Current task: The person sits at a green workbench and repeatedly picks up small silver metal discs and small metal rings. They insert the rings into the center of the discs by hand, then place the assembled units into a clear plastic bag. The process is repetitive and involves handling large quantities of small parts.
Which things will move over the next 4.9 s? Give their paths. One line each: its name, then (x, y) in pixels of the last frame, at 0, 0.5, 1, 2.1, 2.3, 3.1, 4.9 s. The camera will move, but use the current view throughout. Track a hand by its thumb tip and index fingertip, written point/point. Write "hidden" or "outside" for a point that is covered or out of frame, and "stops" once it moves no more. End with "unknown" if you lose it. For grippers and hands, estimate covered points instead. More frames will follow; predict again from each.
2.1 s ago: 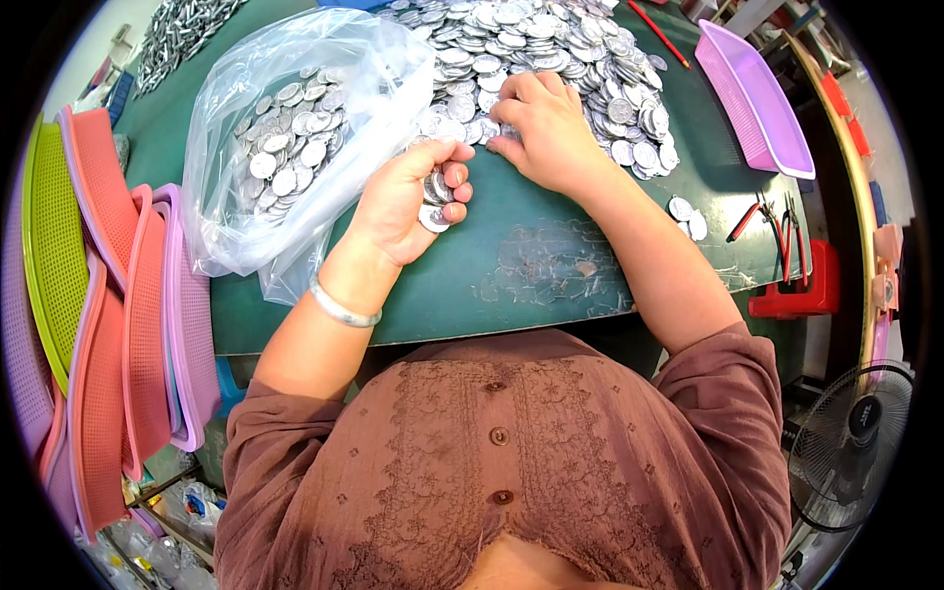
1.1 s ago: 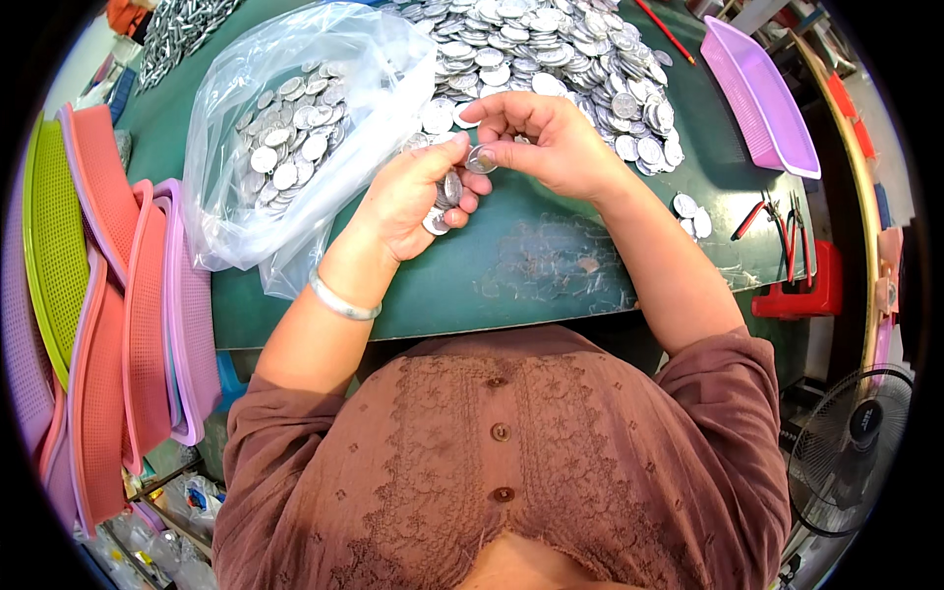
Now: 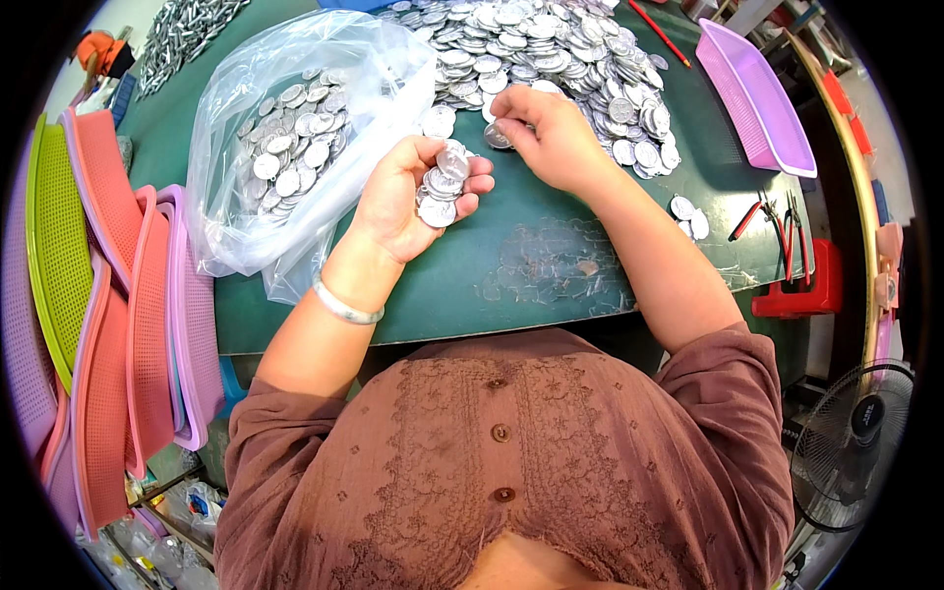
handful of silver discs: (441, 187) (448, 208) (451, 211) (349, 76) (277, 83) hidden hidden
silver metal disc: (499, 134) (491, 142) (477, 135) hidden hidden hidden hidden
left hand: (441, 143)/(463, 149) (472, 150)/(478, 164) (471, 152)/(470, 162) (365, 103)/(369, 118) (287, 100)/(279, 121) (477, 148)/(476, 128) (490, 160)/(488, 150)
right hand: (501, 125)/(497, 115) (494, 133)/(486, 128) (502, 144)/(494, 141) (545, 109)/(528, 99) (557, 124)/(534, 108) (535, 122)/(529, 113) (541, 137)/(529, 123)

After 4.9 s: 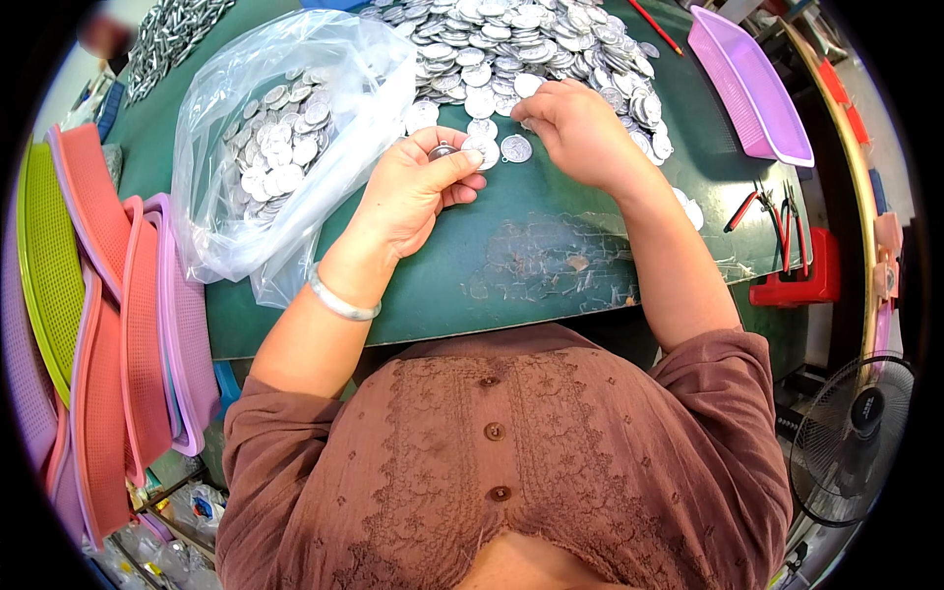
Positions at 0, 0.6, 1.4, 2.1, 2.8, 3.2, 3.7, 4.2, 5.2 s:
small stack of silver discs: (444, 153) (453, 160) (449, 160) (447, 161) (423, 145) (433, 144) (433, 144) (434, 142) (437, 151)
silver metal disc: (516, 147) (509, 143) (464, 159) hidden hidden hidden hidden hidden hidden
silver metal disc: (482, 131) (482, 131) (482, 131) (482, 131) (482, 131) (482, 131) (482, 131) (482, 131) (500, 165)
left hand: (474, 155)/(472, 145) (459, 145)/(470, 135) (459, 159)/(465, 144) (462, 157)/(465, 140) (454, 134)/(454, 136) (460, 136)/(471, 137) (460, 138)/(469, 127) (461, 140)/(473, 121) (465, 157)/(470, 135)
right hand: (527, 129)/(515, 116) (523, 150)/(527, 143) (516, 145)/(493, 134) (501, 128)/(494, 118) (482, 145)/(488, 148) (472, 153)/(481, 146) (490, 142)/(491, 135) (489, 144)/(490, 141) (512, 174)/(516, 156)

